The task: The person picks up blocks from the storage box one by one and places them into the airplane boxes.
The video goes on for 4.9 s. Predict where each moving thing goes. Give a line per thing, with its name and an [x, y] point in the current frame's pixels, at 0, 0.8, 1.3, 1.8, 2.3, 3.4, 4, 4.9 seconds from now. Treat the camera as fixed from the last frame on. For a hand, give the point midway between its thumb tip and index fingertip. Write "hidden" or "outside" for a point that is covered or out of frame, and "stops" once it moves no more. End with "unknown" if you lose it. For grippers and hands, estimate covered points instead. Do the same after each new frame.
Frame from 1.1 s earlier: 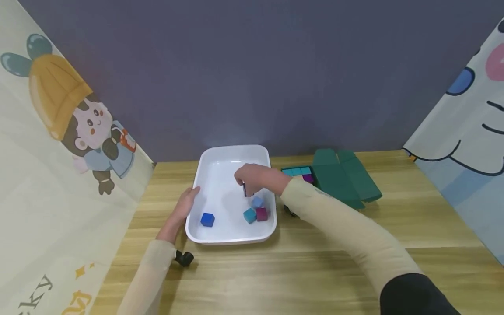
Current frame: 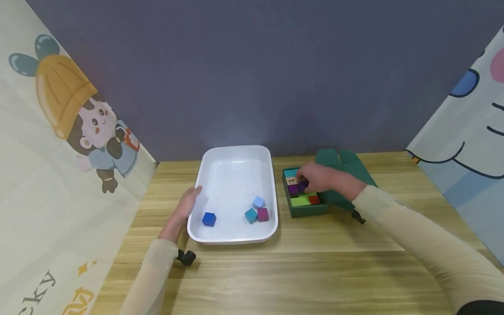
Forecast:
dark blue block: [209, 220] [209, 220] [209, 220] [206, 219] [207, 222] [295, 182] [312, 183] [310, 186]
right hand: [305, 189] [297, 193] [224, 211] [205, 223] [209, 221] [295, 185] [313, 187] [310, 192]

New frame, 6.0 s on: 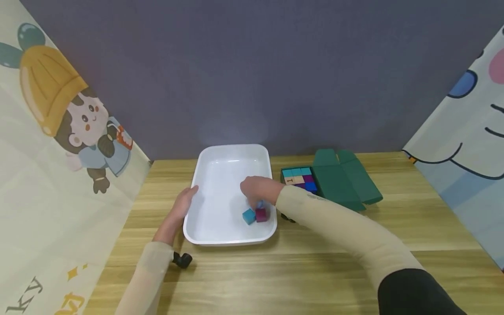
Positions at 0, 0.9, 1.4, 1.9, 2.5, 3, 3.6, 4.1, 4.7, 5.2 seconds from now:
light blue block: [259, 204] [262, 192] [286, 188] [295, 196] [293, 199] hidden hidden hidden hidden [300, 173]
teal block: [249, 216] [249, 216] [249, 216] [249, 216] [249, 216] [249, 216] [249, 216] [253, 210] [257, 203] [284, 178]
right hand: [255, 204] [263, 196] [289, 192] [298, 197] [297, 202] [282, 206] [247, 219] [245, 219] [257, 203] [293, 189]

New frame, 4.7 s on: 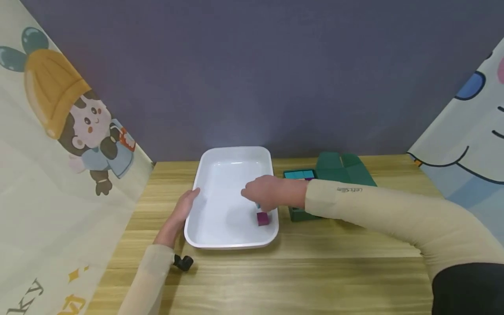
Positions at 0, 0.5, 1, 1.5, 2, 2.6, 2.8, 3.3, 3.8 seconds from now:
teal block: [258, 206] [286, 181] [311, 159] [311, 161] [310, 175] stops
left hand: [199, 191] [199, 191] [207, 179] [208, 179] [207, 182] stops
right hand: [258, 206] [295, 192] [314, 165] [313, 169] [311, 179] [312, 180] [306, 182] [271, 204] [271, 201]

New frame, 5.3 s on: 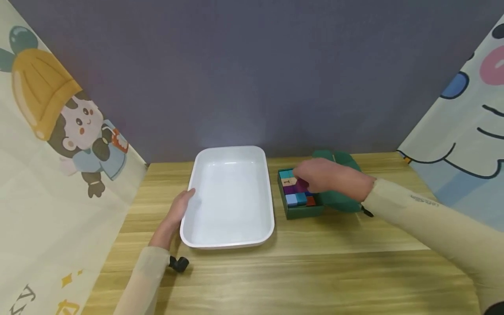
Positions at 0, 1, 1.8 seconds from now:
magenta block: [302, 185] [310, 190] [310, 195]
right hand: [308, 187] [317, 194] [317, 199]

